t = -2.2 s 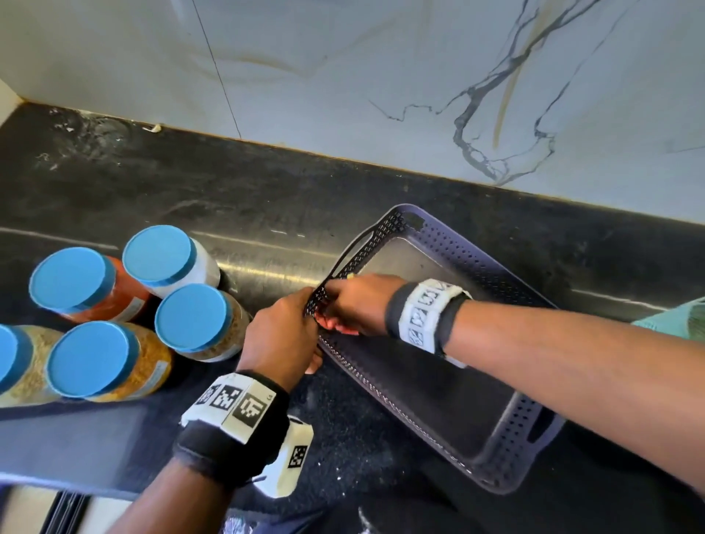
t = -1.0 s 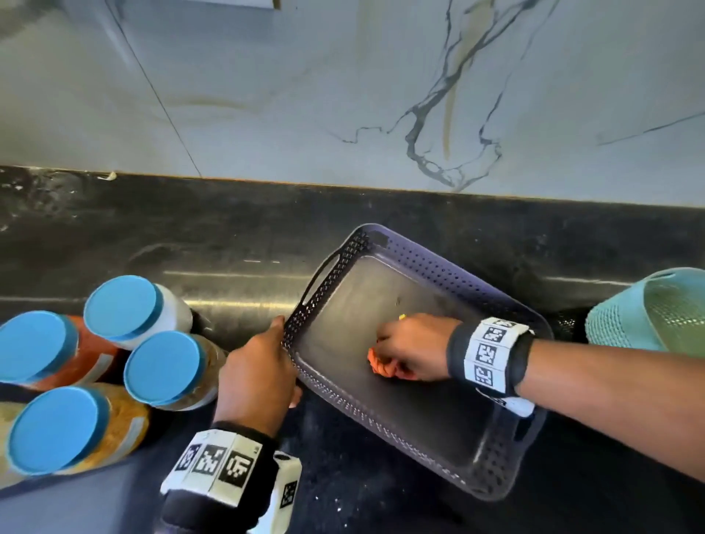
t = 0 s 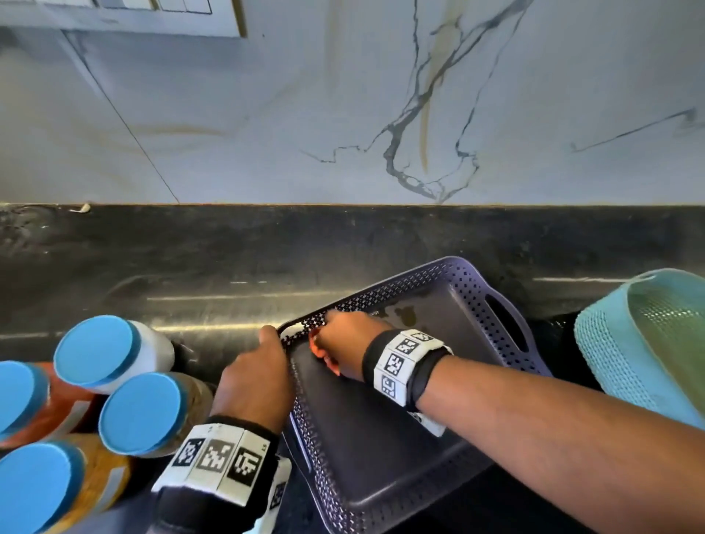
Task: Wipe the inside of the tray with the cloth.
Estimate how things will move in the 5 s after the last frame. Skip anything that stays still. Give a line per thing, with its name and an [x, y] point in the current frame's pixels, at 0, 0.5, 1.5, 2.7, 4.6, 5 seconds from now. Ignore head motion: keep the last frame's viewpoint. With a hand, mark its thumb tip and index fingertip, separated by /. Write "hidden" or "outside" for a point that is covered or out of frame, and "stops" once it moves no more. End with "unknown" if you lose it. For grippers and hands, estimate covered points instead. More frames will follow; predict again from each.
purple perforated plastic tray: [405, 391] [405, 374] [421, 375] [413, 383] [427, 351] [445, 372]
orange cloth: [321, 349] [419, 284] [338, 348] [411, 295] [390, 346] [345, 338]
left hand: [277, 360]/[278, 352] [298, 366]/[296, 338] [303, 387]/[309, 354] [306, 395]/[310, 367] [329, 286]/[330, 261] [322, 347]/[332, 328]
right hand: [335, 348]/[330, 358] [423, 284]/[423, 291] [347, 342]/[353, 336] [412, 290]/[417, 295] [415, 351]/[403, 353] [360, 346]/[358, 332]

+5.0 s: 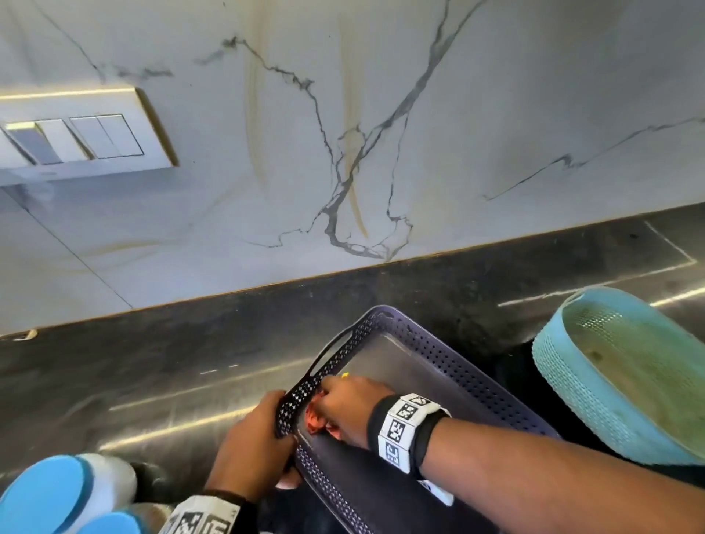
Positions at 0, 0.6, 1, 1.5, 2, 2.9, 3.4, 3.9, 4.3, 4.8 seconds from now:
purple perforated plastic tray: [416, 435] [418, 445] [414, 454] [416, 457] [427, 442] [423, 430] [425, 431] stops
orange cloth: [317, 418] [303, 462] [388, 374] [429, 399] [331, 422] [446, 381] [339, 364] [377, 495] [428, 377] [517, 508]
left hand: [291, 437]/[299, 414] [288, 441]/[297, 438] [285, 446]/[291, 460] [280, 455]/[290, 441] [316, 470]/[285, 480] [302, 416]/[303, 398] [314, 420]/[318, 390] [302, 420]/[307, 401] [304, 421]/[307, 405] [305, 419]/[306, 410]
right hand: [334, 423]/[330, 408] [317, 465]/[315, 457] [395, 376]/[384, 378] [439, 395]/[433, 407] [348, 437]/[347, 427] [457, 368]/[449, 371] [347, 370]/[343, 374] [406, 491]/[399, 489] [447, 381]/[443, 382] [531, 491]/[542, 493]

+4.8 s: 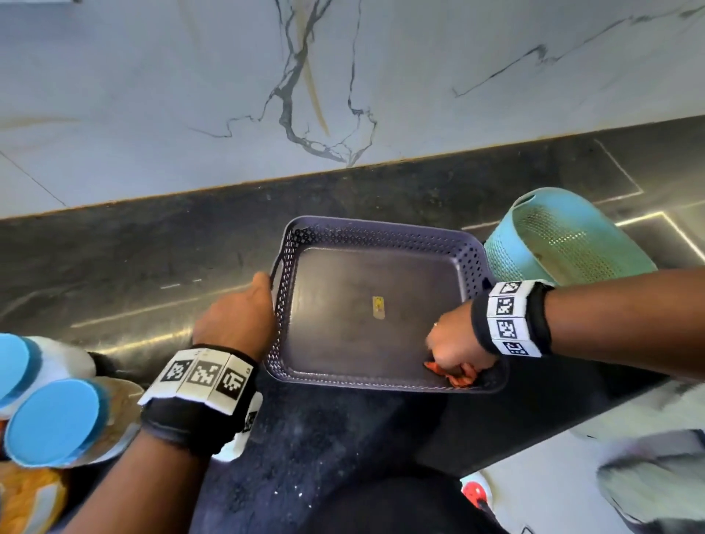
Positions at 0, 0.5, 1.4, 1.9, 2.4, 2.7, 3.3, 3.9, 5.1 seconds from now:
purple perforated plastic tray: [380, 308] [384, 319] [393, 305] [392, 314] [391, 308] [387, 299] [383, 296] [387, 312] [365, 310]
orange cloth: [452, 372] [317, 247] [298, 271] [291, 316] [291, 280] [294, 327] [302, 341] [341, 386] [316, 370]
left hand: [261, 304]/[262, 296] [276, 294]/[274, 266] [283, 296]/[299, 267] [284, 297]/[302, 276] [277, 325]/[302, 272] [285, 281]/[297, 295] [275, 282]/[284, 292] [275, 284]/[268, 289] [236, 334]/[232, 333]
right hand: [465, 358]/[474, 360] [328, 258]/[323, 241] [303, 277]/[297, 267] [292, 308]/[291, 290] [292, 281]/[290, 268] [290, 327]/[291, 314] [308, 331]/[300, 324] [350, 370]/[337, 379] [334, 362]/[320, 368]

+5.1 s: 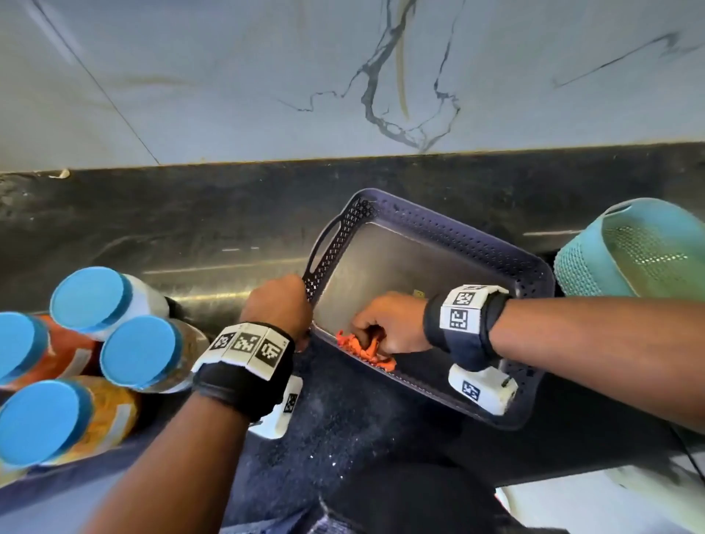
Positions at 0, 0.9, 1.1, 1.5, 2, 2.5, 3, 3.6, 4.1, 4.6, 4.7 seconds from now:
purple perforated plastic tray: [421, 302] [402, 299] [399, 289] [394, 282] [398, 282] [397, 283] [397, 280] [395, 280] [387, 279] [392, 284] [403, 282]
orange cloth: [365, 351] [411, 413] [385, 386] [355, 370] [437, 356] [403, 372] [378, 369] [448, 372] [425, 378] [376, 381] [362, 371]
left hand: [294, 303]/[290, 302] [279, 256]/[278, 256] [297, 233]/[281, 243] [306, 280]/[294, 267] [311, 292]/[287, 243] [311, 282]/[291, 240] [328, 264]/[295, 246] [295, 296]/[295, 292] [280, 270]/[281, 266] [301, 235]/[282, 230] [302, 232]/[279, 221]
right hand: [383, 347]/[370, 350] [427, 416]/[413, 411] [395, 383]/[380, 376] [361, 382]/[357, 369] [457, 341]/[457, 357] [422, 360]/[410, 378] [387, 362]/[365, 365] [469, 366]/[451, 378] [449, 371]/[425, 380] [399, 408]/[370, 381] [372, 405]/[353, 374]

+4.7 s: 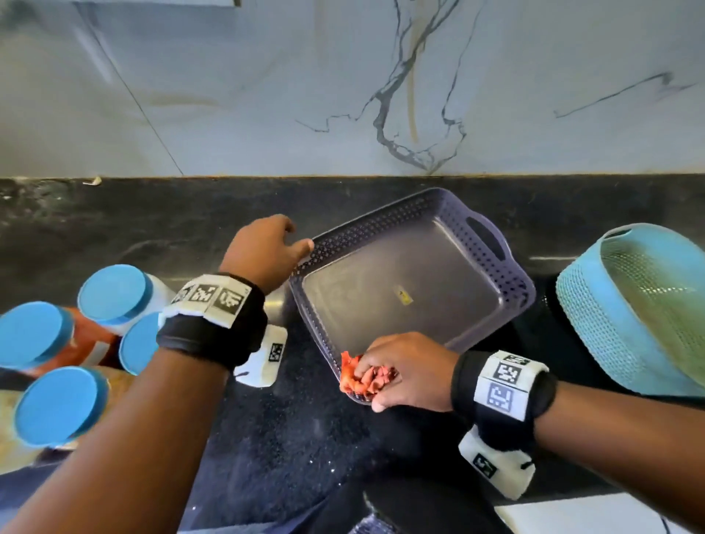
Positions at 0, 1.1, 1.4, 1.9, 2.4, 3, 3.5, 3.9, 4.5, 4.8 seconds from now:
purple perforated plastic tray: [405, 292] [405, 298] [401, 302] [389, 300] [383, 300] [380, 301] [388, 313] [392, 316] [399, 307] [402, 305]
orange cloth: [363, 377] [344, 377] [450, 348] [434, 374] [439, 384] [438, 275] [446, 273] [457, 274] [338, 247] [318, 262]
left hand: [312, 240]/[291, 230] [300, 303]/[297, 299] [292, 299]/[292, 297] [331, 288]/[300, 261] [374, 373]/[374, 373] [388, 367]/[389, 365] [403, 397]/[397, 383] [299, 271]/[287, 264] [291, 273]/[298, 264] [295, 276]/[297, 270]
right hand: [372, 410]/[354, 379] [367, 375]/[348, 377] [472, 336]/[475, 352] [441, 371]/[425, 372] [460, 377]/[471, 380] [448, 274]/[448, 275] [459, 271]/[450, 276] [462, 273]/[466, 265] [351, 253]/[347, 256] [320, 264]/[319, 270]

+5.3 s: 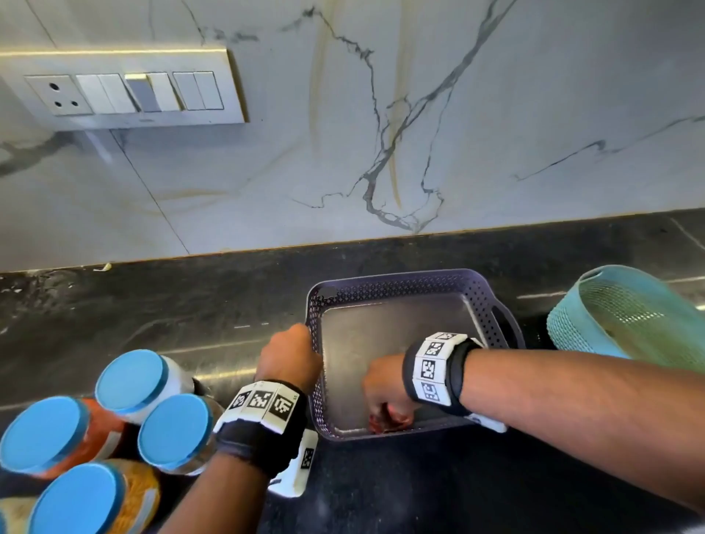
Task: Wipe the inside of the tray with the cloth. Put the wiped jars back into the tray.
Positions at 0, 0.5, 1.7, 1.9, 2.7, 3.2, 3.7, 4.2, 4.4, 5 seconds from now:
orange cloth: [389, 418] [448, 339] [665, 376] [665, 376] [665, 376] [665, 376] [665, 376] [665, 376] [665, 376] hidden
blue-lidded jar with yellow-orange contents: [94, 500] [94, 500] [94, 500] [94, 500] [108, 505] [208, 339] [351, 309] [360, 307] stops
blue-lidded jar with brown contents: [181, 434] [181, 434] [181, 434] [181, 434] [181, 446] [309, 289] [398, 297] [404, 300] [404, 302] [403, 317]
left hand: [307, 347]/[303, 340] [359, 334]/[350, 317] [365, 384]/[352, 393] [250, 459]/[272, 425] [120, 511]/[70, 478] [228, 351]/[182, 293] [366, 320]/[342, 276] [376, 322]/[362, 257] [358, 299]/[342, 244] [24, 486]/outside
right hand: [401, 407]/[385, 415] [457, 342]/[445, 322] [436, 319]/[434, 330] [323, 367]/[309, 378] [167, 475]/[160, 408] [303, 302]/[308, 231] [394, 303]/[396, 258] [401, 312]/[401, 262] [392, 301]/[394, 251] [166, 399]/[155, 350]

